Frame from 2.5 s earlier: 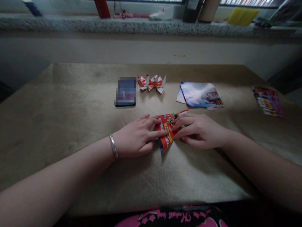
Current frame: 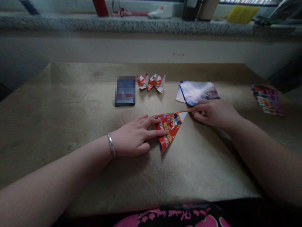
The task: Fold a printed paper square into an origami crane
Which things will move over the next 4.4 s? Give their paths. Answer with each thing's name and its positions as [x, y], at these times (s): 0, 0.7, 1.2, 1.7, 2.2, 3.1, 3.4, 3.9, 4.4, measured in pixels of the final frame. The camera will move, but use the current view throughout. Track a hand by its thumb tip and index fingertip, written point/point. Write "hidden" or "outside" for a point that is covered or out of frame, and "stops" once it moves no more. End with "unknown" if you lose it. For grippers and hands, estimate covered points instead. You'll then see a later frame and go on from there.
red and blue printed paper square: [168, 127] [168, 125] [167, 126] [166, 126] [169, 125] [167, 116] [167, 116] [166, 117] [165, 118]
left hand: [148, 144]/[168, 133] [147, 143]/[168, 133] [147, 142]/[167, 132] [149, 141]/[167, 131] [163, 156]/[171, 138] [156, 129]/[165, 127] [155, 132]/[165, 128] [149, 129]/[157, 130] [142, 129]/[149, 132]
right hand: [194, 112]/[190, 112] [188, 127]/[182, 129] [182, 137]/[175, 142] [180, 137]/[174, 142] [178, 132]/[173, 132] [176, 128]/[166, 127] [177, 129]/[166, 127] stops

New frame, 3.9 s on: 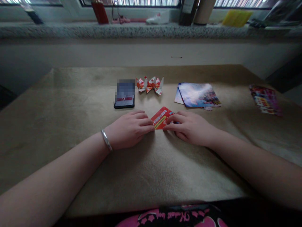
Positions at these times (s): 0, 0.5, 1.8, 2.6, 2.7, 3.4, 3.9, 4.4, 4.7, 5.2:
red and blue printed paper square: [163, 120] [162, 121] [161, 120] [165, 120] [165, 120] [166, 121] [166, 121] [164, 120] [164, 120] [164, 127]
left hand: [147, 131]/[155, 131] [141, 130]/[147, 133] [151, 135]/[161, 130] [138, 132]/[150, 132] [136, 131]/[147, 133] [133, 131]/[140, 134] [134, 130]/[137, 135] [148, 130]/[155, 121] [148, 132]/[156, 126] [150, 135]/[160, 127]
right hand: [173, 131]/[164, 130] [174, 130]/[164, 129] [171, 131]/[160, 129] [186, 126]/[178, 131] [186, 126]/[179, 132] [198, 124]/[194, 133] [197, 123]/[194, 131] [182, 127]/[174, 119] [181, 122]/[173, 120] [173, 125]/[170, 116]

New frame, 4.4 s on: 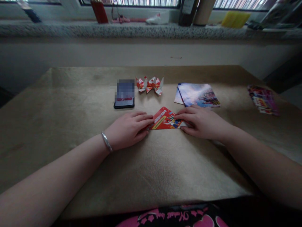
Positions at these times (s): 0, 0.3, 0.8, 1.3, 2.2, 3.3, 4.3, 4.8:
red and blue printed paper square: [165, 120] [165, 120] [164, 127] [161, 128] [161, 133] [160, 125] [163, 124] [164, 125]
left hand: [148, 131]/[155, 121] [148, 133]/[156, 126] [150, 136]/[161, 128] [149, 131]/[156, 121] [149, 135]/[160, 124] [156, 128]/[150, 125] [157, 129]/[157, 127] [155, 131]/[158, 111]
right hand: [182, 128]/[174, 119] [181, 122]/[173, 120] [174, 125]/[171, 116] [174, 124]/[171, 114] [171, 135]/[164, 117] [173, 136]/[160, 124] [173, 136]/[167, 130] [175, 126]/[175, 126]

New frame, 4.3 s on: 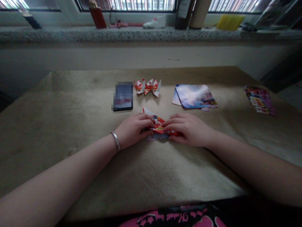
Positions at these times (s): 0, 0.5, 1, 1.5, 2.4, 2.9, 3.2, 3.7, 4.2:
red and blue printed paper square: [159, 127] [160, 127] [162, 121] [165, 122] [164, 122] [163, 125] [163, 126] [162, 125] [164, 124]
left hand: [154, 132]/[154, 129] [152, 134]/[154, 114] [151, 132]/[150, 119] [154, 143]/[159, 125] [152, 134]/[154, 132] [147, 132]/[145, 132] [145, 134]/[146, 133] [142, 132]/[144, 134] [144, 137]/[146, 138]
right hand: [169, 138]/[163, 132] [171, 129]/[171, 128] [174, 122]/[181, 124] [177, 121]/[178, 112] [174, 122]/[167, 117] [182, 129]/[167, 125] [184, 129]/[169, 127] [179, 129]/[176, 131] [181, 127]/[180, 130]

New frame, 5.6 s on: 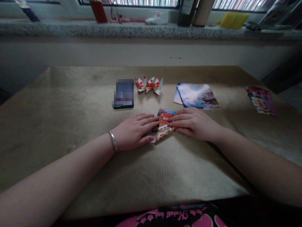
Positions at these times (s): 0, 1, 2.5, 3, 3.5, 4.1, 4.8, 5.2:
red and blue printed paper square: [163, 125] [166, 124] [170, 131] [168, 131] [167, 131] [165, 130] stops
left hand: [154, 138]/[161, 124] [149, 142]/[164, 137] [146, 131]/[156, 126] [151, 135]/[159, 125] [147, 132]/[156, 126] [147, 129]/[154, 126] stops
right hand: [175, 130]/[168, 126] [179, 122]/[169, 120] [180, 123]/[168, 122] [178, 126]/[165, 124] [177, 131]/[163, 127] stops

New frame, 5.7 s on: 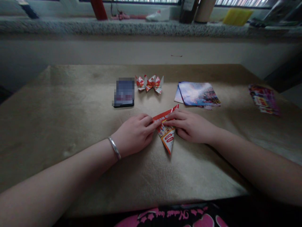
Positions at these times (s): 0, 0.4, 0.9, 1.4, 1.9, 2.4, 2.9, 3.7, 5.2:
left hand: [154, 133]/[162, 123] [153, 133]/[161, 124] [156, 137]/[162, 124] [154, 138]/[163, 124] [154, 138]/[165, 125] [154, 140]/[164, 125] [154, 141]/[165, 126] [154, 142]/[166, 127] [155, 140]/[163, 123]
right hand: [177, 128]/[163, 126] [179, 127]/[169, 129] [180, 127]/[173, 129] [184, 129]/[176, 132] [184, 128]/[176, 131] [185, 121]/[177, 121] [183, 116]/[179, 113] [186, 111]/[181, 107] [184, 133]/[178, 135]

